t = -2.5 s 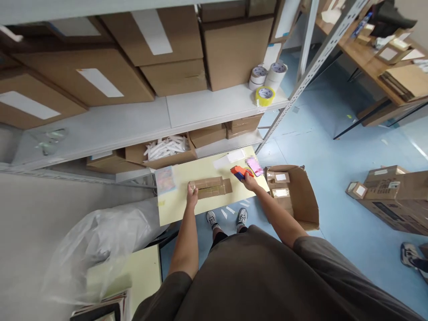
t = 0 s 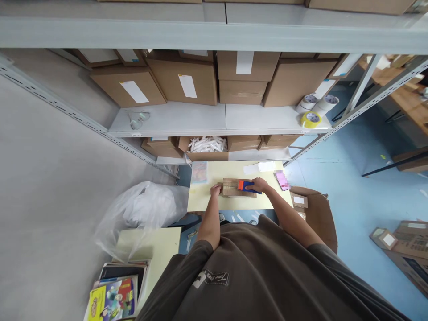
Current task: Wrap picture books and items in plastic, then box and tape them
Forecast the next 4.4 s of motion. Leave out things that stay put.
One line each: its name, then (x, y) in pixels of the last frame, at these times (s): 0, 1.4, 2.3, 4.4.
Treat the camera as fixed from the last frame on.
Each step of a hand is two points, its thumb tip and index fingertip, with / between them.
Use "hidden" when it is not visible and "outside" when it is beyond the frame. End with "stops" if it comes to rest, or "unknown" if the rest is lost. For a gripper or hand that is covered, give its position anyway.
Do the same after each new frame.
small cardboard box: hidden (247, 189) (246, 187) (241, 180)
orange and blue tape dispenser: (247, 186) (272, 189) hidden (278, 194)
right hand: (245, 189)/(251, 187) (269, 192)/(276, 188) unknown

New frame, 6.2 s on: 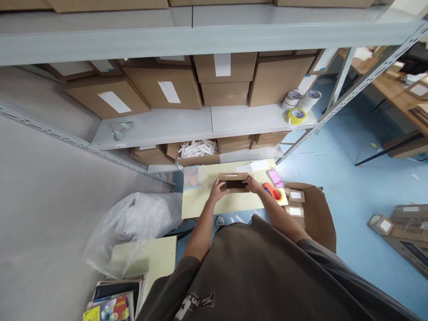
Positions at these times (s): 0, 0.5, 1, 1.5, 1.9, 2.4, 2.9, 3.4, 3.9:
plastic-wrapped picture book: (191, 177) (191, 177) (191, 177) (191, 177) (191, 177) (187, 179) (181, 174) (213, 170) (237, 177)
left hand: (229, 191)/(226, 183) (225, 194)/(227, 192) (225, 192)/(226, 192) (224, 193)/(222, 187) (194, 189)/(194, 182) (184, 187)/(184, 185) (175, 182)/(174, 180) (205, 175)/(204, 172) (231, 186)/(231, 184)
right hand: (245, 183)/(244, 178) (240, 184)/(237, 171) (238, 181)/(238, 172) (232, 174)/(231, 165) (205, 178)/(204, 171) (193, 189)/(194, 181) (188, 174)/(197, 166) (218, 170)/(219, 169) (243, 178)/(242, 178)

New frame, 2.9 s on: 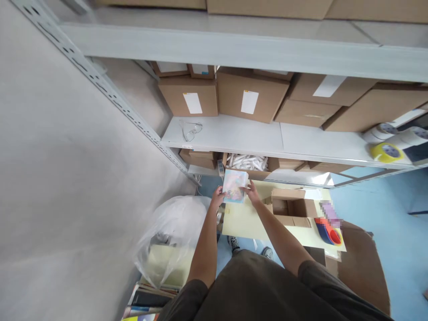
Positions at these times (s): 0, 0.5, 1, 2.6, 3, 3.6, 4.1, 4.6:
small cardboard box: (290, 208) (290, 208) (290, 208) (294, 211) (295, 210) stops
plastic-wrapped picture book: (235, 185) (280, 192) (300, 205) (288, 209) (294, 211) (299, 211) (299, 211) hidden
left hand: (228, 192)/(226, 189) (268, 196)/(264, 191) (290, 213)/(289, 211) (272, 212)/(267, 202) (271, 211)/(266, 201) (273, 225)/(278, 210) (279, 215)/(279, 209) (283, 212)/(288, 192)
right hand: (242, 187)/(248, 179) (286, 194)/(283, 192) (304, 207)/(302, 206) (291, 212)/(289, 202) (303, 214)/(298, 205) (320, 217)/(316, 210) (307, 221)/(306, 216) (307, 212)/(307, 194)

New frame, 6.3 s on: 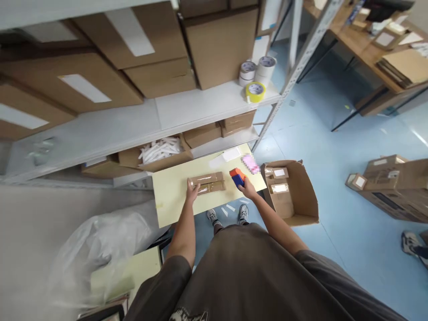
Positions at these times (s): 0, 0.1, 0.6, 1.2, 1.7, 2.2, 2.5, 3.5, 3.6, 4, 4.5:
small cardboard box: (207, 184) (208, 184) (196, 188) (197, 194) (197, 194) (202, 188) (203, 187) (192, 188) (191, 188) (185, 197) (218, 186)
orange and blue tape dispenser: (237, 177) (232, 177) (210, 185) (205, 187) (214, 184) (215, 182) (216, 182) (217, 179) (207, 180) (190, 186) (241, 181)
left hand: (201, 183)/(189, 178) (200, 183)/(189, 178) (191, 182)/(191, 179) (194, 182)/(196, 185) (181, 188)/(185, 189) (194, 185)/(193, 186) (198, 184)/(199, 184) unknown
right hand: (239, 186)/(240, 181) (232, 185)/(235, 181) (209, 188)/(216, 186) (204, 190)/(212, 186) (213, 189)/(221, 184) (212, 188)/(220, 181) (213, 186)/(220, 182) (216, 181)/(225, 178) (205, 182)/(215, 178) (189, 187)/(197, 181) (240, 183)/(248, 180)

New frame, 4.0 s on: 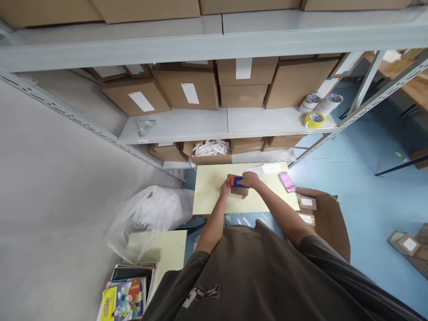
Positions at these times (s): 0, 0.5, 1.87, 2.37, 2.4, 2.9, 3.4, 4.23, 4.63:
small cardboard box: (237, 189) (262, 189) (251, 188) (241, 188) (240, 188) (229, 187) (235, 185) (235, 186) (236, 178)
orange and blue tape dispenser: (239, 182) (281, 193) (269, 192) (277, 189) (274, 188) (237, 183) (264, 183) (268, 190) (269, 194)
left hand: (229, 177)/(232, 181) (252, 182)/(253, 184) (239, 183)/(238, 181) unknown
right hand: (238, 183)/(244, 180) (283, 193)/(291, 194) (269, 192)/(276, 192) (275, 189)/(283, 189) (273, 188)/(280, 188) (234, 185)/(241, 180) (264, 185)/(271, 182) unknown

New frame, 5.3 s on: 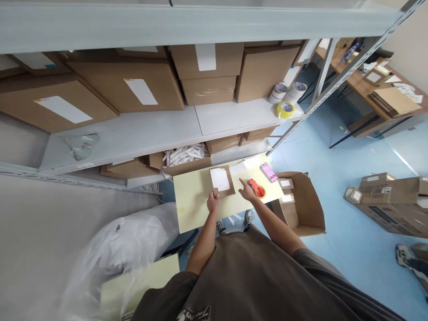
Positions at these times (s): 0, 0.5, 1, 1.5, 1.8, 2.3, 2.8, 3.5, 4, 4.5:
white shipping label: (237, 169) (237, 169) (239, 165) (241, 170) (241, 165) (234, 168) (231, 173) (221, 174) (234, 185) (237, 185)
left hand: (217, 195)/(216, 193) (239, 172)/(236, 166) (237, 170)/(234, 164) (237, 170)/(237, 169) (236, 164)/(238, 166) (229, 166)/(229, 167) (231, 176)/(228, 171) (222, 176)/(218, 173) (238, 183)/(237, 181) (243, 182)/(241, 181)
right hand: (239, 191)/(239, 179) (247, 174)/(244, 165) (246, 176)/(240, 167) (249, 175)/(244, 168) (249, 164)/(245, 158) (249, 160)/(248, 162) (246, 166)/(243, 162) (234, 181)/(235, 182) (240, 182)/(238, 185) (242, 181)/(240, 184)

